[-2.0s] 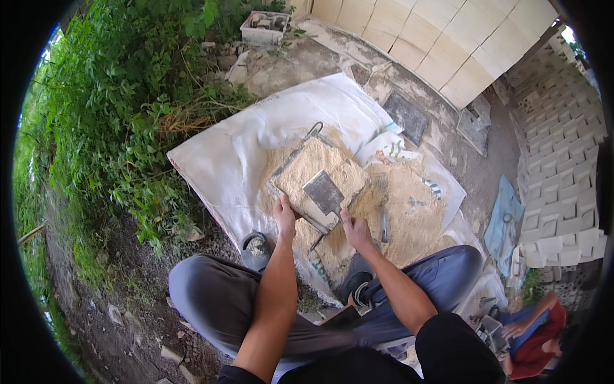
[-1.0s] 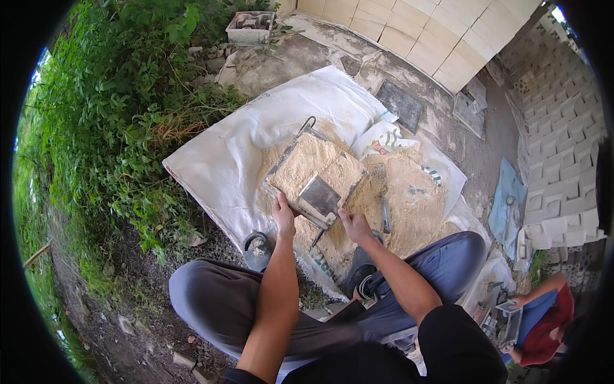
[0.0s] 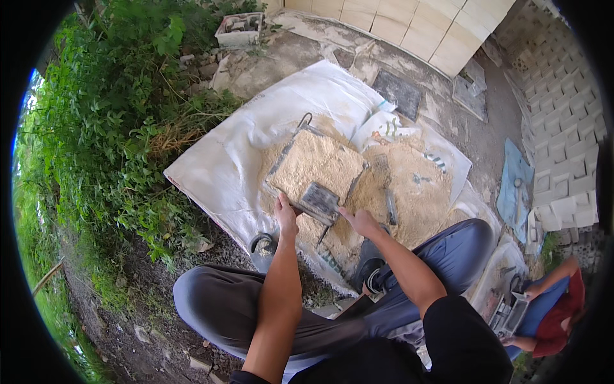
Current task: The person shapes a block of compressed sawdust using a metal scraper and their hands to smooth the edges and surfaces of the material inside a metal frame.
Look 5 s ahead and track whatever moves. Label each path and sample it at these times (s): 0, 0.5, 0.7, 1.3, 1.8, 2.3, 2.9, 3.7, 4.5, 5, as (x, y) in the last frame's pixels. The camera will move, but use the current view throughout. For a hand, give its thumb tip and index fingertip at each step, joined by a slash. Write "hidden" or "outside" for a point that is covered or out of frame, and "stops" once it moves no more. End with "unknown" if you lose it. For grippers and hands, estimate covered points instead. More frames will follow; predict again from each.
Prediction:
flat-headed metal tamping paddle: (323, 203) (336, 148) (363, 146) (347, 151) (360, 149) (360, 149) (359, 144) (326, 199) (339, 199) (342, 196)
left hand: (282, 194)/(290, 195) (318, 210)/(305, 211) (324, 206)/(311, 205) (318, 207)/(306, 203) (322, 203)/(305, 204) (298, 193)/(267, 196) (307, 186)/(299, 170) (292, 193)/(288, 201) stops
right hand: (340, 208)/(357, 226) (353, 167)/(362, 199) (377, 168)/(377, 200) (365, 166)/(367, 202) (373, 164)/(370, 201) (371, 162)/(368, 200) (372, 161)/(366, 194) (350, 212)/(354, 206) (351, 207)/(360, 225) (348, 207)/(358, 224)

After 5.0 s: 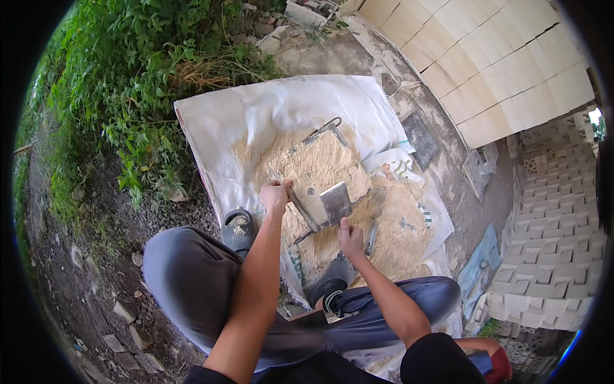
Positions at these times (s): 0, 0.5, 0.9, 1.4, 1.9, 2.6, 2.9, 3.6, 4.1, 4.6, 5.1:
flat-headed metal tamping paddle: (338, 206) (340, 211) (336, 206) (327, 208) (327, 207) (320, 207) (324, 216) (338, 214) (382, 160) (416, 149) (430, 157)
left hand: (289, 180)/(287, 186) (289, 179)/(287, 187) (290, 180)/(288, 186) (290, 181)/(288, 188) (291, 181)/(288, 188) (289, 182)/(286, 190) (291, 181)/(288, 188) (290, 179)/(287, 186) (296, 199)/(284, 182) (325, 226)/(326, 203) (331, 231)/(337, 210)
right hand: (340, 220)/(340, 239) (342, 221)/(340, 241) (341, 218)/(341, 238) (333, 220)/(334, 239) (333, 219)/(337, 239) (331, 219)/(334, 240) (335, 226)/(340, 247) (343, 224)/(342, 243) (390, 181)/(387, 209) (427, 167)/(414, 197) (431, 173)/(416, 195)

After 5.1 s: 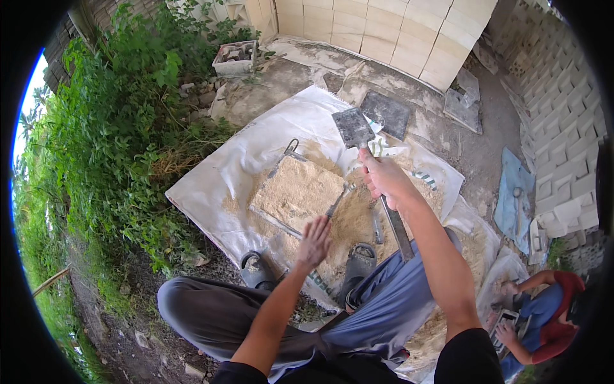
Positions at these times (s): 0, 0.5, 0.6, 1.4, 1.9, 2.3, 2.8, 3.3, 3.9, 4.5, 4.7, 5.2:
flat-headed metal tamping paddle: (357, 134) (372, 139) (358, 138) (361, 147) (351, 144) (347, 143) (351, 150) (326, 154) (388, 121) (402, 195) stops
left hand: (331, 238)/(328, 218) (307, 226)/(271, 224) (305, 230)/(281, 235) (313, 227)/(305, 230) (307, 229)/(301, 231) (287, 216)/(285, 221) (281, 213)/(279, 217) (294, 221)/(288, 225) (343, 229)/(336, 217) (340, 251)/(327, 236) (346, 231)/(339, 216) (348, 217)/(342, 206)
right hand: (364, 148)/(365, 174) (370, 156)/(379, 180) (363, 157)/(371, 181) (359, 162)/(369, 187) (349, 161)/(361, 176) (349, 160)/(361, 186) (354, 165)/(364, 188) (338, 176)/(351, 191) (398, 146)/(404, 161) (383, 217)/(388, 215) (374, 219)/(379, 213) (377, 235)/(380, 229)

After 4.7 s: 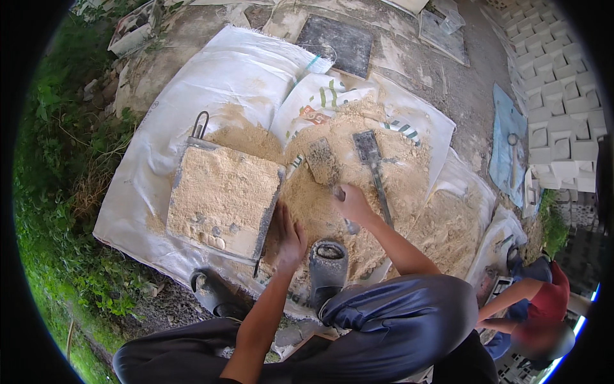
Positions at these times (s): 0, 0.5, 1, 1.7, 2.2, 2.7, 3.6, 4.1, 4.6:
flat-headed metal tamping paddle: (371, 159) (371, 159) (371, 159) (371, 159) (375, 149) (374, 81) (244, 227) (242, 220) (245, 215)
narrow metal trowel: (332, 180) (331, 197) (341, 207) (230, 195) (314, 172) stops
left hand: (299, 222)/(285, 205) (297, 206)/(287, 190) (309, 206)/(295, 186) (191, 233)/(178, 223) (224, 206)/(201, 202) (210, 213)/(191, 204) (192, 229)/(190, 219) (189, 234)/(184, 223) (187, 237)/(182, 223)
right hand: (334, 197)/(341, 186) (342, 215)/(346, 205) (347, 232)/(352, 226) (261, 228)/(259, 209) (376, 178)/(388, 165) (404, 127)/(411, 136) (279, 251)/(297, 268) (278, 240)/(303, 250) (279, 238)/(304, 245)

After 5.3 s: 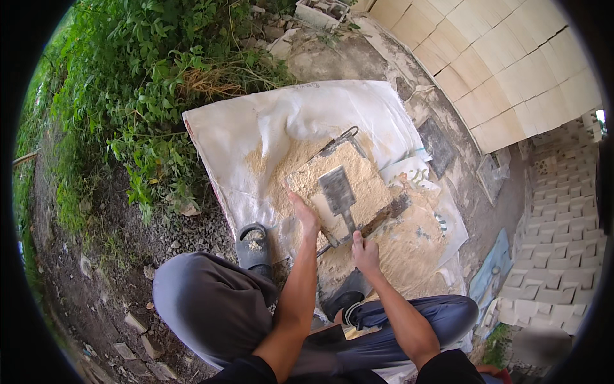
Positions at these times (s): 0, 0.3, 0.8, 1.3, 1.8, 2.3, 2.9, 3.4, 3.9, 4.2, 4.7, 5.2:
flat-headed metal tamping paddle: (340, 198) (334, 211) (337, 210) (329, 208) (336, 205) (337, 207) (358, 183) (389, 176) (372, 174) (339, 184) (329, 191) (325, 202)
right hand: (354, 234)/(354, 250) (350, 240)/(356, 257) (356, 237)/(361, 255) (353, 236)/(359, 252) (356, 235)/(361, 253) (357, 236)/(361, 256) (372, 218)/(369, 242) (394, 213)/(384, 237) (380, 211)/(372, 236) (357, 224)/(359, 240) (349, 222)/(351, 236) (348, 229)/(351, 247)

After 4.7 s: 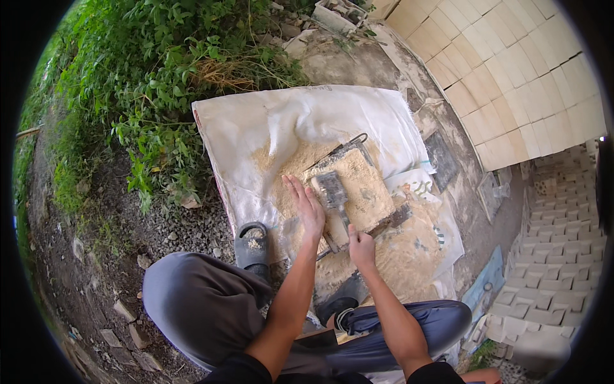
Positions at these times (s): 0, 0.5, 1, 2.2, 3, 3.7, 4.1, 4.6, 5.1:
flat-headed metal tamping paddle: (334, 196) (328, 207) (337, 205) (341, 220) (347, 217) (337, 225) (338, 227) (340, 222) (334, 220)
left hand: (305, 189)/(290, 175) (287, 187)/(291, 173) (290, 184)/(294, 181) (292, 187)/(291, 183) (289, 183)/(288, 179) stops
right hand: (349, 228)/(350, 242) (348, 235)/(349, 253) (351, 237)/(353, 255) (355, 243)/(359, 261) (358, 246)/(359, 265) (354, 250)/(359, 269) stops

